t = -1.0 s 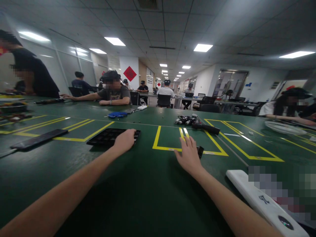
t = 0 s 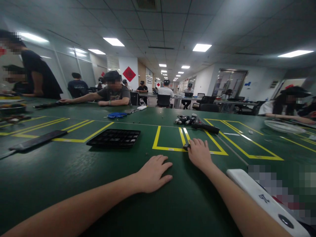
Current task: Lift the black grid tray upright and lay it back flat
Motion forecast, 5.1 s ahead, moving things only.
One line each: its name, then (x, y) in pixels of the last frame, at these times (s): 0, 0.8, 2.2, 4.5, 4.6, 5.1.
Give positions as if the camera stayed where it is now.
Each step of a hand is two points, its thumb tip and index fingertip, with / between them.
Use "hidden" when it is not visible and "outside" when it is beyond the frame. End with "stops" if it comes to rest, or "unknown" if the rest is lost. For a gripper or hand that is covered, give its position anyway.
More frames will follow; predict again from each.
black grid tray: (114, 138) (114, 138) (140, 132) (169, 156) stops
small black plastic device: (190, 147) (191, 147) (180, 146) hidden hidden hidden
left hand: (172, 179)/(174, 166) (149, 152)/(149, 149) (135, 136)/(130, 140) (160, 151)/(157, 153) (159, 151)/(156, 155) (159, 151)/(154, 158)
right hand: (187, 147)/(187, 143) (189, 147)/(193, 146) (179, 150)/(178, 143) (168, 159)/(162, 157) (168, 158)/(163, 156) (168, 158)/(164, 149)

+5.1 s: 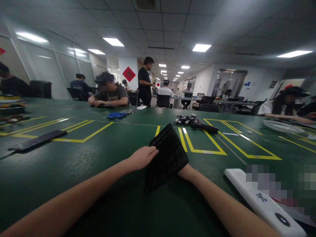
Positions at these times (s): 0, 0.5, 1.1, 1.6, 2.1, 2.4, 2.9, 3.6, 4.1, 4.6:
black grid tray: (166, 157) (166, 157) (165, 157) (161, 154) (106, 133) (106, 136) stops
left hand: (158, 151)/(153, 158) (157, 153)/(156, 156) (158, 156)/(157, 151) (155, 155)/(155, 149) (113, 134)/(105, 138) (107, 130)/(102, 134) (134, 141)/(139, 139) (156, 154)/(158, 150) (135, 141)/(135, 142) (105, 129)/(101, 132)
right hand: (167, 158)/(163, 149) (166, 159)/(162, 152) (164, 159)/(159, 155) (162, 157)/(156, 155) (193, 144)/(195, 141) (191, 145)/(197, 140) (157, 162)/(161, 151) (192, 146)/(194, 142) stops

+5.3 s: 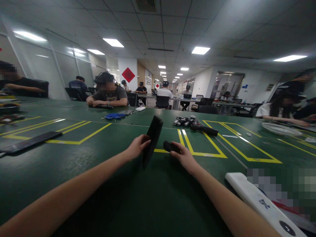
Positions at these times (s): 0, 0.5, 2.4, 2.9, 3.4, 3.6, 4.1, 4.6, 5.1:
black grid tray: (153, 141) (166, 153) (169, 155) stops
left hand: (150, 140)/(150, 139) (161, 156)/(159, 149) (156, 155)/(157, 156) (155, 154)/(156, 156) (156, 154)/(157, 154) (159, 153)/(157, 155) stops
right hand: (172, 151)/(171, 142) (168, 159)/(164, 151) unknown

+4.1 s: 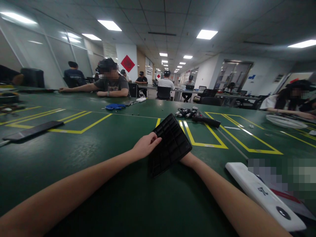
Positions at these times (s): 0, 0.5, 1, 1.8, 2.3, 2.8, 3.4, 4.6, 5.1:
black grid tray: (169, 144) (169, 145) (169, 145) (174, 143) (173, 143) (172, 143) (171, 143) (166, 140) (96, 123)
left hand: (160, 140)/(156, 143) (159, 141)/(156, 145) (159, 141)/(156, 145) (159, 143)/(158, 145) (160, 142)/(158, 145) (160, 144)/(160, 143) (160, 143)/(159, 142) (158, 142)/(155, 137) (110, 123)/(99, 127)
right hand: (169, 148)/(165, 135) (170, 149)/(165, 137) (170, 149)/(165, 136) (170, 147)/(164, 140) (170, 148)/(164, 139) (170, 147)/(165, 139) (170, 148)/(165, 136) (167, 145)/(162, 135) (198, 137)/(199, 134)

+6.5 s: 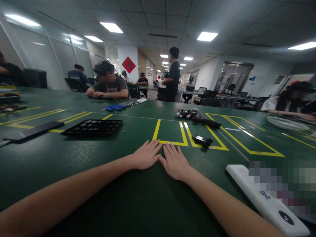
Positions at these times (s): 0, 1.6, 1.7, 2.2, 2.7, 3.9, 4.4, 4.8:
black grid tray: (93, 128) (93, 126) (95, 125) (168, 135) (173, 146) stops
small black plastic device: (202, 141) (199, 138) (199, 138) (178, 143) hidden hidden hidden hidden
tiny dark screw: (123, 131) hidden hidden hidden hidden (161, 143) hidden hidden
left hand: (162, 155)/(163, 145) (100, 127)/(93, 128) (100, 127)/(92, 130) (160, 136)/(158, 135) (164, 149)/(161, 143) (161, 142)/(159, 142) (158, 138)/(156, 144) (161, 141)/(156, 147)
right hand: (159, 156)/(163, 146) (199, 140)/(202, 137) (198, 139)/(201, 136) (171, 146)/(169, 137) (170, 150)/(164, 139) (170, 149)/(164, 141) (169, 149)/(166, 137) (169, 149)/(163, 142)

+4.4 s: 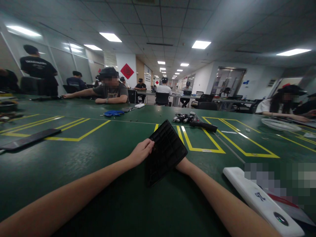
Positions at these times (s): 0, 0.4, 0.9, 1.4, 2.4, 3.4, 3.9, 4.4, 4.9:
black grid tray: (166, 152) (166, 151) (166, 151) (166, 151) (92, 136) stops
left hand: (154, 143)/(152, 150) (157, 146)/(153, 152) (155, 149)/(154, 149) (159, 155)/(157, 147) (99, 128)/(95, 131) (167, 177)/(171, 161) (146, 140)/(144, 141) unknown
right hand: (165, 154)/(162, 142) (165, 154)/(159, 147) (165, 154)/(159, 145) (164, 155)/(158, 146) (192, 141)/(199, 136) (193, 142)/(197, 136) (195, 145)/(198, 142) stops

